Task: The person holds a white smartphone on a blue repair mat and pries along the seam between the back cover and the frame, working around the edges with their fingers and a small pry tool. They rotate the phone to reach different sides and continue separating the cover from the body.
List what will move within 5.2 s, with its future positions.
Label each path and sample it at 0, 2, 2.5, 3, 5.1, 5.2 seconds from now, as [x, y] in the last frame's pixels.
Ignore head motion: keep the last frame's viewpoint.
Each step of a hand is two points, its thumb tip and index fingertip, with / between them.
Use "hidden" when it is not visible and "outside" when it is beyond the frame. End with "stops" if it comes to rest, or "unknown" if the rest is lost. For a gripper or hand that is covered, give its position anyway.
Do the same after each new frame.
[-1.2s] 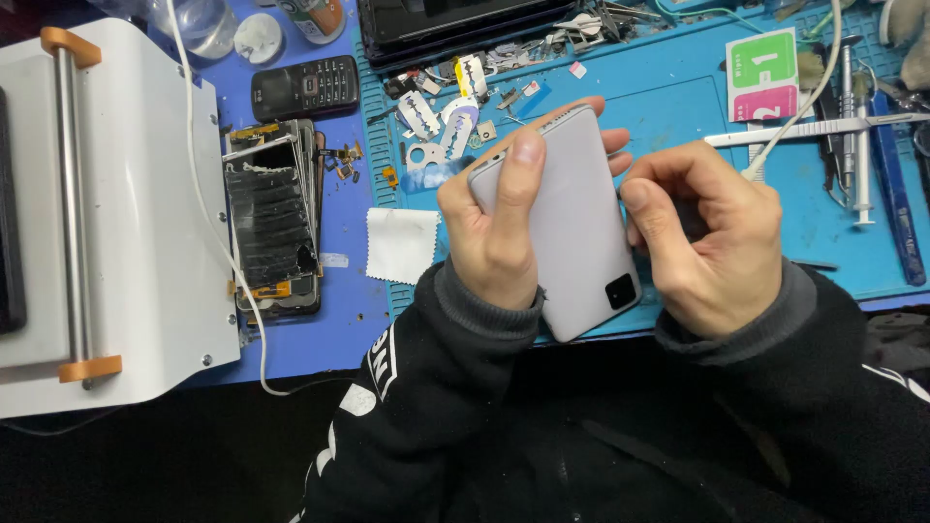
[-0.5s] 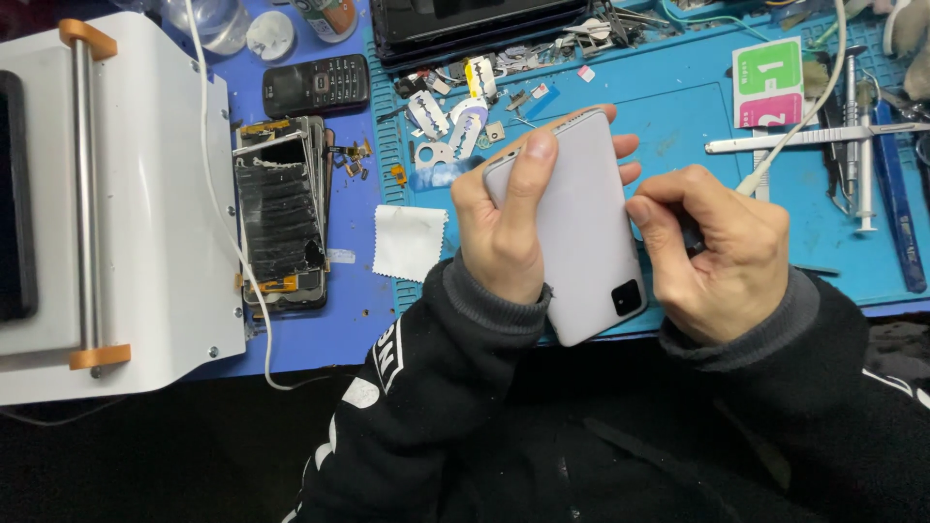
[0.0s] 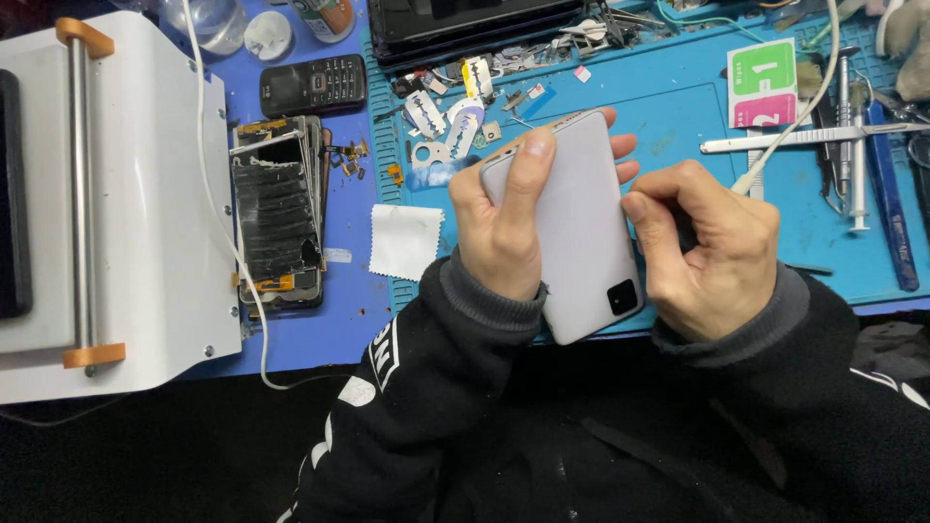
white smartphone: [570, 230] [647, 341] [592, 232] [571, 237] [557, 225] [553, 228]
thin blue plastic pry tool: hidden hidden hidden [645, 199] hidden [605, 205]
clear plastic spray bottle: [206, 19] hidden hidden [856, 286] [198, 10] [198, 10]
left hand: [537, 133]/[592, 124] [488, 130]/[551, 102] [537, 134]/[568, 90] [463, 120]/[562, 97] [446, 109]/[526, 96] [444, 111]/[536, 94]

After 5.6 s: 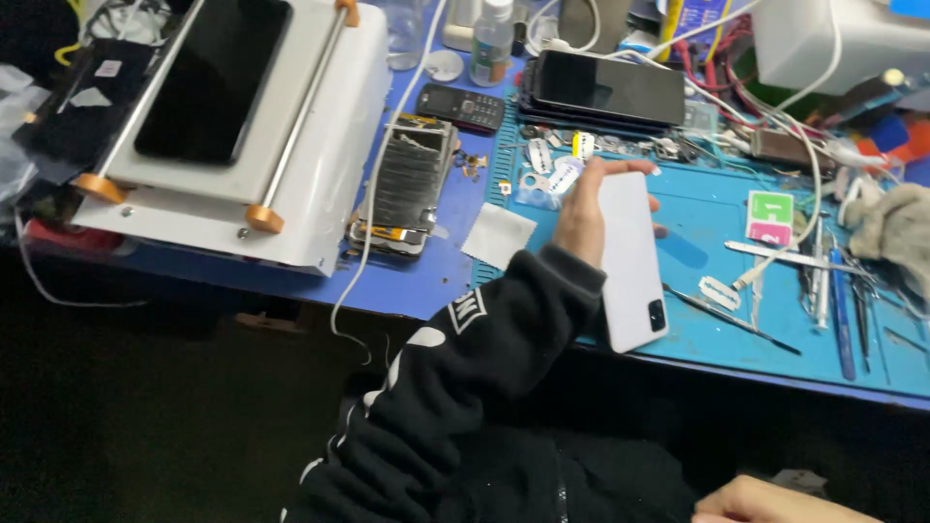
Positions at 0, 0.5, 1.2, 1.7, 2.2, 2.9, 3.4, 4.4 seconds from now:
white smartphone: [631, 261] [658, 273] [683, 277] [695, 275] [701, 265] [716, 253] [716, 273] [708, 274]
thin blue plastic pry tool: [680, 247] [718, 265] [750, 279] [757, 277] [741, 261] hidden hidden hidden
left hand: [591, 157]/[651, 172] [622, 173]/[682, 187] [655, 176]/[709, 191] [660, 172]/[723, 185] [662, 165]/[735, 187] [694, 170]/[735, 192] [691, 175]/[738, 189] [682, 178]/[735, 192]
right hand: [706, 515]/[716, 519] [677, 426]/[676, 417] [694, 330]/[720, 260] [793, 304]/[841, 267] [748, 263]/[753, 262] [738, 252]/[742, 253] [745, 260]/[749, 259] [741, 261]/[738, 263]

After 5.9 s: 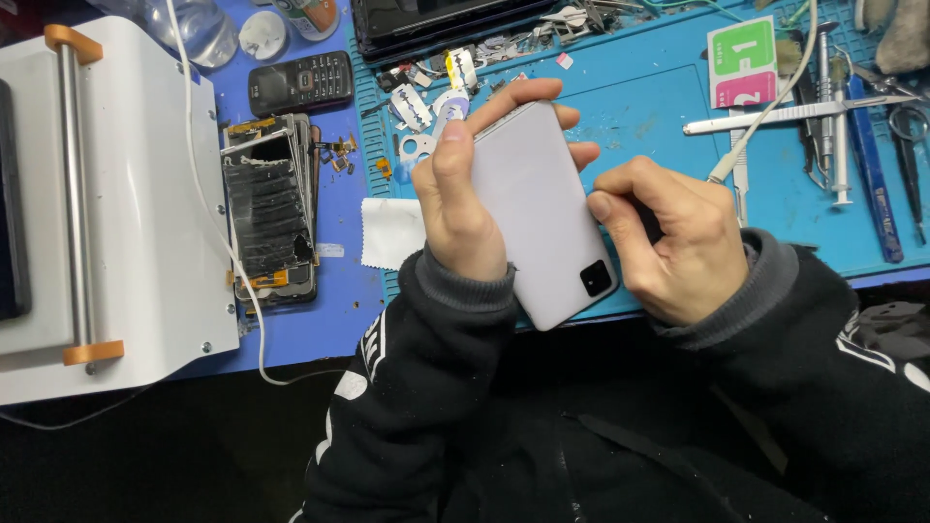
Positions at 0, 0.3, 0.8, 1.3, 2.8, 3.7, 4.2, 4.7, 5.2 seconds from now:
white smartphone: [538, 215] [545, 219] [548, 223] [546, 223] [543, 223] [555, 225] stops

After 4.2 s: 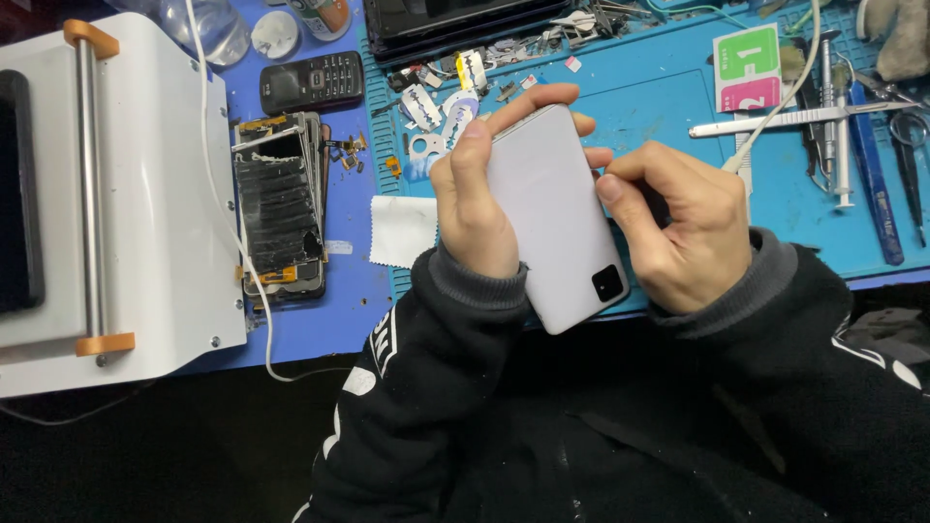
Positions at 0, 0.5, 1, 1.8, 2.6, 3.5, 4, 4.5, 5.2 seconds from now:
right hand: [607, 180]/[612, 183] [604, 189]/[613, 194] [608, 179]/[614, 186] [608, 156]/[614, 166] [609, 185]/[614, 193] [637, 173]/[628, 186] [612, 189]/[619, 197] [609, 181]/[618, 191] [594, 130]/[600, 148]

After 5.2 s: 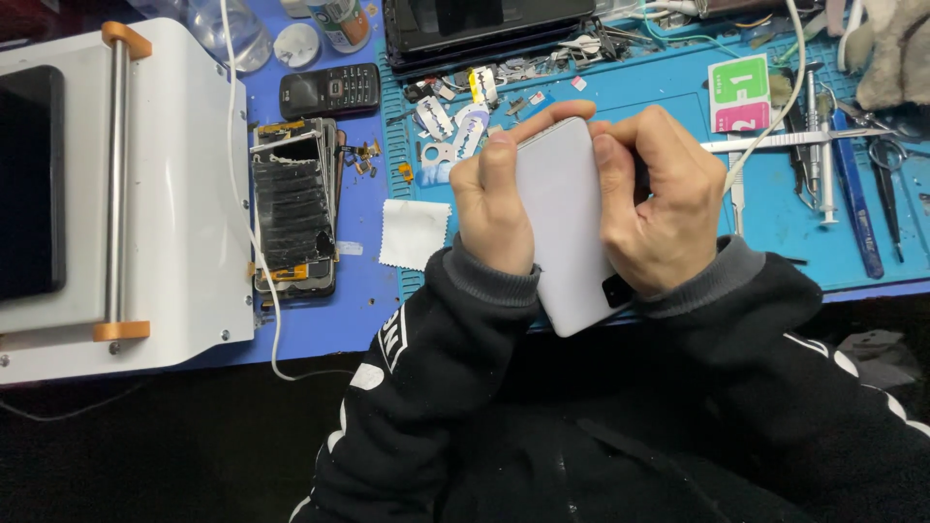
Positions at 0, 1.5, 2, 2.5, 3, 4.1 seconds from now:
left hand: [494, 125]/[579, 111] [493, 119]/[567, 108] [503, 115]/[575, 119] [498, 118]/[568, 114] [495, 121]/[565, 118] [491, 121]/[558, 108]
right hand: [604, 133]/[609, 151] [611, 190]/[617, 200] [617, 194]/[627, 194] [609, 188]/[617, 195] [610, 187]/[615, 197] [603, 183]/[610, 190]

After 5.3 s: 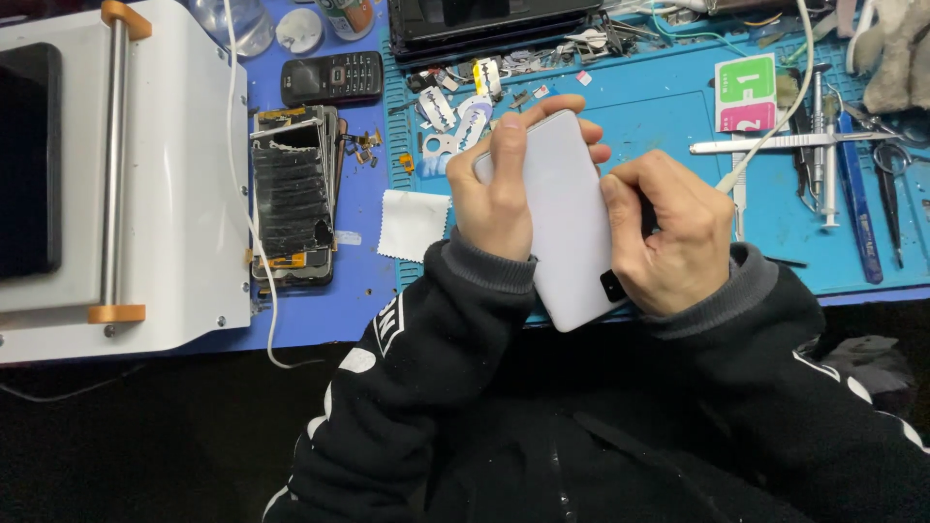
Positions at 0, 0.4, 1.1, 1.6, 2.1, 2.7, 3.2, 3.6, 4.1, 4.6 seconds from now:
thin blue plastic pry tool: hidden hidden hidden hidden hidden hidden [620, 137] [599, 115] [596, 110] hidden
left hand: [504, 111]/[570, 108] [513, 107]/[577, 109] [509, 106]/[573, 110] [524, 115]/[584, 115] [526, 117]/[583, 119] [514, 118]/[578, 118] [512, 115]/[582, 110] [519, 109]/[586, 117] [525, 105]/[587, 112] [551, 109]/[585, 110]
right hand: [611, 177]/[619, 186] [614, 178]/[620, 187] [612, 186]/[620, 189] [607, 149]/[612, 153] [599, 118]/[610, 136] [600, 139]/[607, 153] [641, 156]/[645, 175] [613, 103]/[624, 101] [603, 98]/[618, 103] [606, 136]/[612, 138]

